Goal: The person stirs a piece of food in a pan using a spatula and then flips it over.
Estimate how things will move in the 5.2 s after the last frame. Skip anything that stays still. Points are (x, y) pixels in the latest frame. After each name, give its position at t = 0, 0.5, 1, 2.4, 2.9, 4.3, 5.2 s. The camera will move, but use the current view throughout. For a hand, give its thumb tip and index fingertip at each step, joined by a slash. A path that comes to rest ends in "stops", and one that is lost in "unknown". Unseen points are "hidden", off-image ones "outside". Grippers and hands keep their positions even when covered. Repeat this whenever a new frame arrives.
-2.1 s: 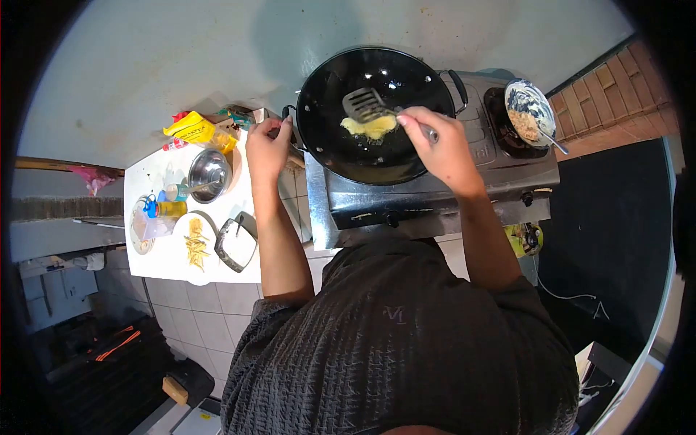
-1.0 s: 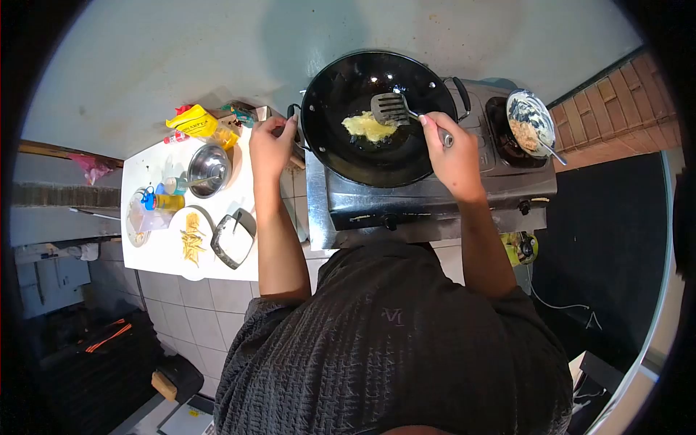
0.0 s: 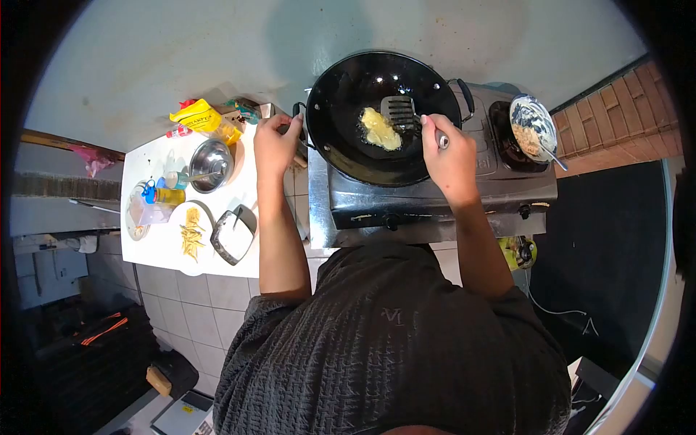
slotted metal spatula: (414, 119) (404, 109) (408, 105) (421, 116) (424, 110) (415, 106) (418, 119)
right hand: (426, 117)/(429, 118) (415, 114)/(417, 112) (420, 110)/(423, 107) (442, 123)/(444, 123) (445, 118)/(446, 117) (434, 120)/(436, 118) (438, 129)/(440, 129)

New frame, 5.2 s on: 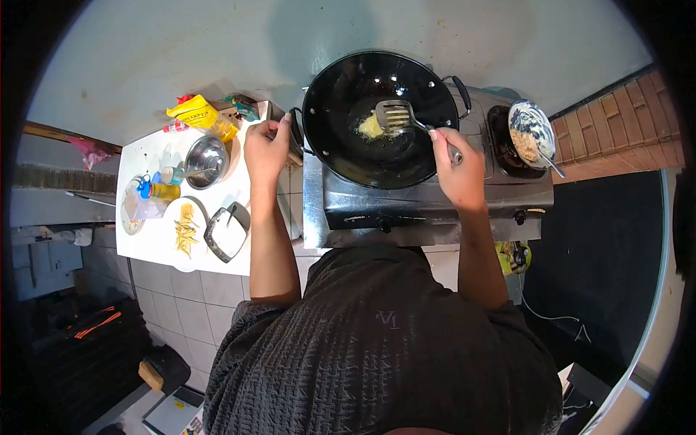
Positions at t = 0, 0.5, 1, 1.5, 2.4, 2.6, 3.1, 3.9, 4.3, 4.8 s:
slotted metal spatula: (414, 122) (409, 119) (418, 113) (416, 115) (408, 122) (411, 120) (402, 138) (408, 138) (412, 130) (390, 129)
yellow battered fritter: (380, 124) (382, 126) (375, 126) (374, 126) (367, 136) (368, 131) (370, 140) stops
left hand: (288, 116)/(278, 127) (289, 118)/(280, 129) (290, 117)/(281, 128) (290, 118)/(282, 128) (289, 120)/(282, 130) (287, 119)/(279, 130) (277, 114)/(272, 130) (272, 116)/(270, 130) (279, 116)/(274, 132) (284, 117)/(280, 130)
right hand: (435, 132)/(436, 132) (428, 132)/(429, 128) (436, 129)/(436, 121) (430, 132)/(431, 124) (437, 97)/(433, 111) (444, 105)/(437, 116) (431, 170)/(430, 160) (425, 168)/(427, 156) (426, 159)/(426, 149) (409, 167)/(411, 155)

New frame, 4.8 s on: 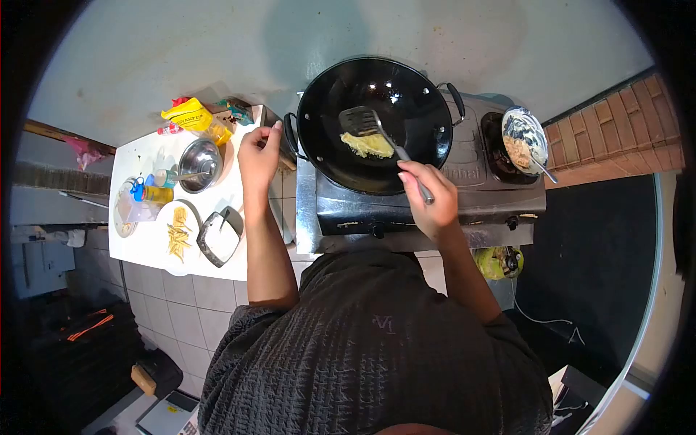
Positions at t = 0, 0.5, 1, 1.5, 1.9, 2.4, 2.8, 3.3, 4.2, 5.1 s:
slotted metal spatula: (385, 136) (396, 136) (397, 132) (407, 131) (405, 135) (395, 132) (409, 131) (397, 130) (400, 127) (390, 124)
yellow battered fritter: (367, 145) (369, 143) (375, 139) (373, 137) (377, 136) (372, 137) (375, 133) (377, 132) (364, 129) (361, 142)
right hand: (403, 174)/(405, 162) (405, 166)/(407, 155) (411, 165)/(413, 156) (418, 168)/(419, 159) (420, 171)/(419, 163) (409, 170)/(408, 160) (422, 162)/(422, 152) (414, 160)/(415, 151) (415, 157)/(415, 149) (402, 149)/(404, 143)

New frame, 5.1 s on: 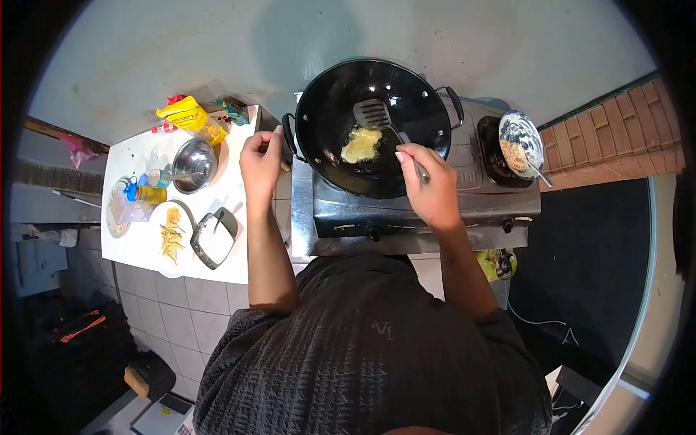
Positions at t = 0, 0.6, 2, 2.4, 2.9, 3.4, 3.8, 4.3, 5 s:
slotted metal spatula: (391, 127) (390, 134) (411, 132) (431, 139) (414, 140) (404, 141) (422, 130) (437, 122) (437, 126)
yellow battered fritter: (361, 145) (363, 143) (380, 139) (384, 138) (378, 140) (367, 137) (373, 135) stops
left hand: (279, 128)/(277, 139) (277, 126)/(274, 138) (278, 128)/(277, 142) (276, 138)/(272, 151) (276, 140)/(269, 152) (276, 135)/(273, 138) (278, 136)/(275, 143) (236, 312)/(225, 311) outside
right hand: (403, 153)/(405, 146) (403, 163)/(404, 156) (423, 161)/(424, 152) (443, 174)/(445, 164) (424, 171)/(426, 161) (419, 178)/(419, 168) (442, 163)/(439, 157) (467, 159)/(461, 153) (469, 163)/(465, 155)

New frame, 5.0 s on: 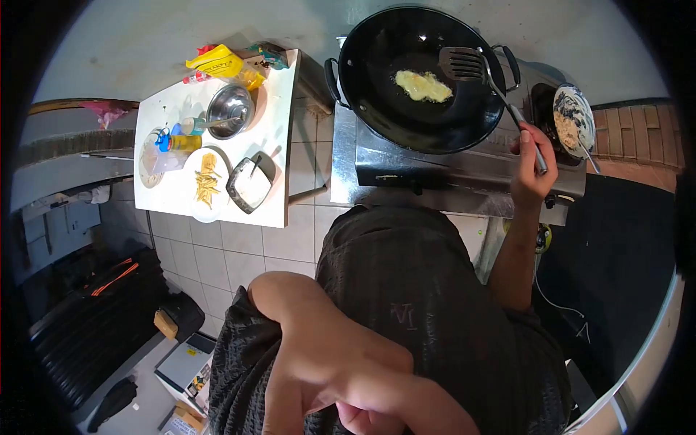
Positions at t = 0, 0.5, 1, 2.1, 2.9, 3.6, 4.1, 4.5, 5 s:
slotted metal spatula: (494, 87) (491, 91) (495, 87) (450, 79) (454, 82) (442, 100) (445, 96) (448, 88) (464, 88)
yellow battered fritter: (423, 86) (423, 86) (423, 86) (420, 84) (410, 84) (404, 95) (411, 97) (416, 92) (429, 90)
left hand: outside (234, 419)/outside outside (323, 66)/(312, 78) (321, 64)/(321, 80) (304, 56)/(313, 75) (324, 63)/(322, 73) stops
right hand: (524, 132)/(520, 123) (525, 138)/(520, 127) (528, 132)/(524, 123) (469, 107)/(470, 101) (491, 71)/(481, 77) (471, 150)/(471, 136) (465, 139)/(466, 127) (463, 125)/(465, 114) (470, 123)/(473, 110)

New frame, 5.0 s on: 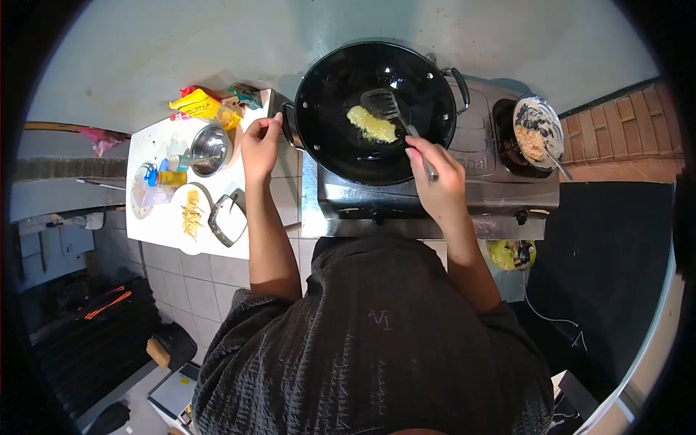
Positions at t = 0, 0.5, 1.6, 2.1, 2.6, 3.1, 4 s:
slotted metal spatula: (400, 119) (397, 118) (408, 108) (412, 115) (421, 122) (428, 100) (408, 122)
right hand: (409, 151)/(410, 139) (410, 147)/(412, 136) (420, 136)/(419, 124) (425, 139)/(424, 130) (432, 140)/(431, 131) (437, 110)/(437, 101) (433, 108)/(427, 117)

